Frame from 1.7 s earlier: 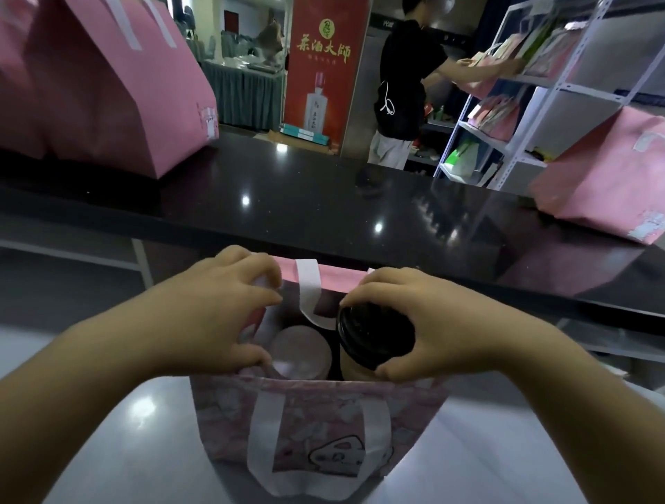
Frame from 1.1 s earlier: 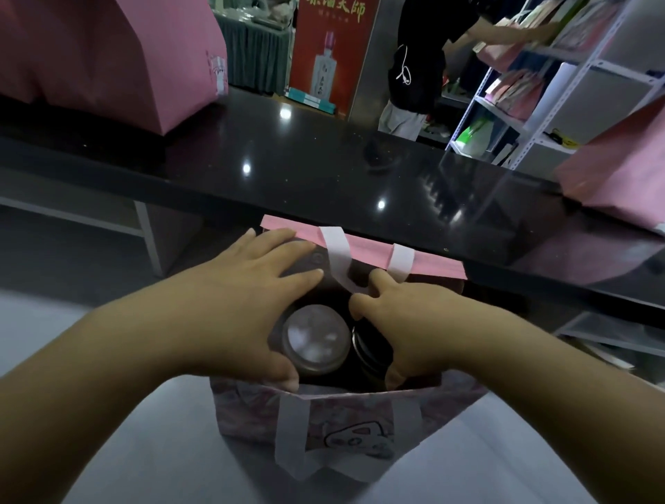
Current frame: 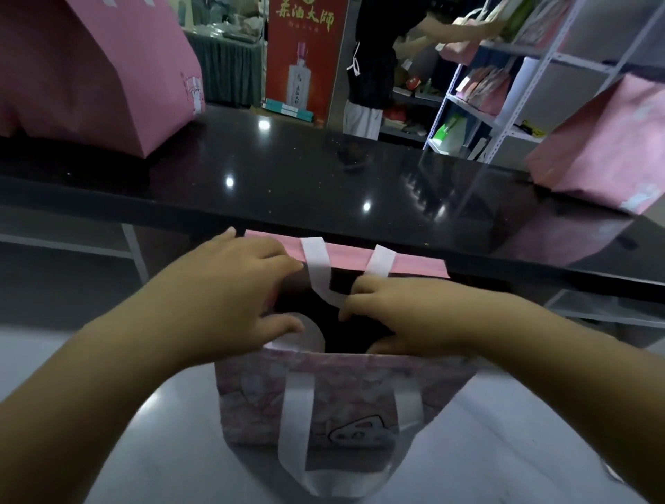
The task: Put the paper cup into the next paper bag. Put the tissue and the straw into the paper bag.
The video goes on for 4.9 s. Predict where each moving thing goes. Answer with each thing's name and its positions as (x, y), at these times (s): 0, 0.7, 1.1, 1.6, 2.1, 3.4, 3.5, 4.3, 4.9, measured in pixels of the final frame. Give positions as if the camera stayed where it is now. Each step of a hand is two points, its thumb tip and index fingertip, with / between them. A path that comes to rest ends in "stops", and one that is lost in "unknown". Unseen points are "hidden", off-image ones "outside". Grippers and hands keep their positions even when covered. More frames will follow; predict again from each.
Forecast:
pink cat-print bag with white handles: (338, 379) (313, 360) stops
white tissue: hidden (621, 458) (621, 458) (621, 458) (619, 459) (595, 469) (601, 468) (593, 437) (594, 430)
left hand: (317, 327)/(319, 263) outside/(646, 382) outside/(664, 446) (631, 469)/(614, 456) (602, 454)/(588, 437) (595, 446)/(589, 433) (600, 447)/(591, 433) (582, 421)/(577, 398) (582, 417)/(583, 414)
right hand: (363, 350)/(332, 315) (631, 422)/(612, 381) outside (643, 461)/(649, 437) (648, 462)/(652, 441) (623, 446)/(622, 437) (627, 441)/(632, 440) (600, 381)/(598, 365) (616, 371)/(611, 374)

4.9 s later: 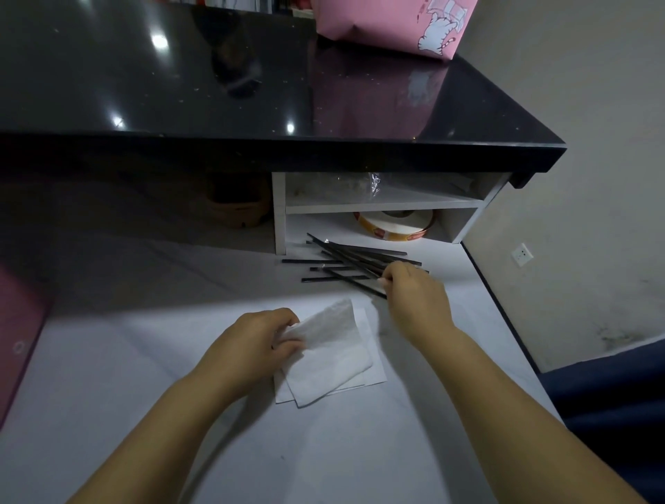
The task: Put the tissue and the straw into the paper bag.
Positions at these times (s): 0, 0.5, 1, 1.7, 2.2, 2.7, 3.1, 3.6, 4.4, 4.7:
pink cat-print bag with white handles: (19, 333) (19, 333) (19, 333) (19, 333) (19, 333) (19, 333) (19, 333) outside outside outside
white tissue: (325, 351) (293, 338) outside outside outside outside outside outside hidden hidden
black wrapped straws: (359, 261) (345, 251) outside outside hidden outside stops
left hand: (301, 340)/(296, 337) (265, 331)/(263, 331) unknown
right hand: (386, 272)/(388, 276) (391, 266)/(388, 286) (62, 109)/(63, 148) outside outside outside outside outside outside outside

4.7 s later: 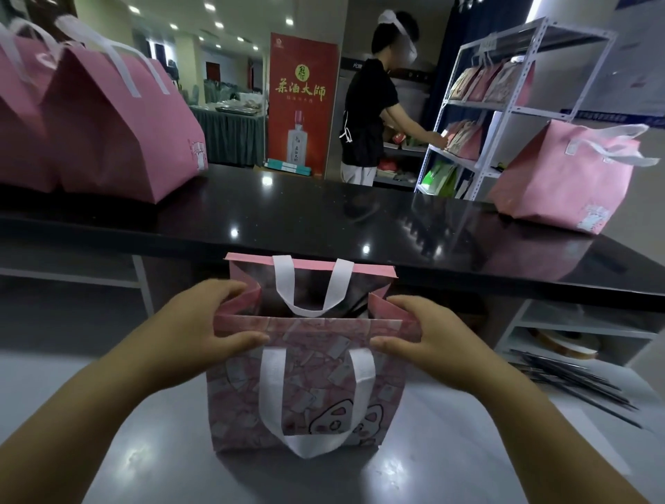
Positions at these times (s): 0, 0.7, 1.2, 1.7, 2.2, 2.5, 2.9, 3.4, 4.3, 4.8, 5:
pink cat-print bag with white handles: (306, 364) (305, 366) (305, 366) (305, 368) (306, 374) (306, 377) (306, 375) (305, 377) (301, 378) (282, 357) (270, 308)
left hand: (269, 339)/(258, 282) (258, 321)/(264, 298) (256, 317)/(279, 273) (255, 307)/(289, 236) (243, 313)/(263, 294) (225, 331)/(250, 310) (269, 322)/(275, 303) (297, 308)/(294, 297) (241, 317)/(254, 310) (121, 297)/(179, 264) (47, 223)/(129, 182)
right hand: (369, 340)/(376, 301) (366, 323)/(357, 307) (367, 317)/(355, 277) (369, 315)/(352, 274) (372, 328)/(359, 306) (373, 331)/(362, 309) (351, 313)/(347, 294) (324, 303)/(334, 295) (380, 322)/(373, 320) (397, 262)/(381, 260) (396, 202)/(376, 189)

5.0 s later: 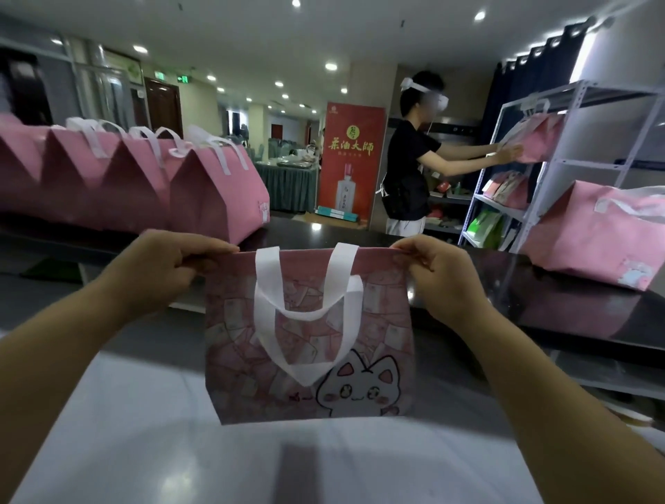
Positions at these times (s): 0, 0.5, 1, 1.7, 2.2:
pink cat-print bag with white handles: (310, 336) (282, 217) (274, 216) (272, 215) (263, 208)
left hand: (188, 268)/(233, 245) (198, 140)/(201, 125) (254, 204)/(261, 197) (241, 222)/(246, 209) (240, 223)/(236, 206)
right hand: (403, 259)/(388, 250) (355, 136)/(348, 125) (297, 164)/(300, 162) (296, 224)/(301, 202) (286, 217)/(298, 207)

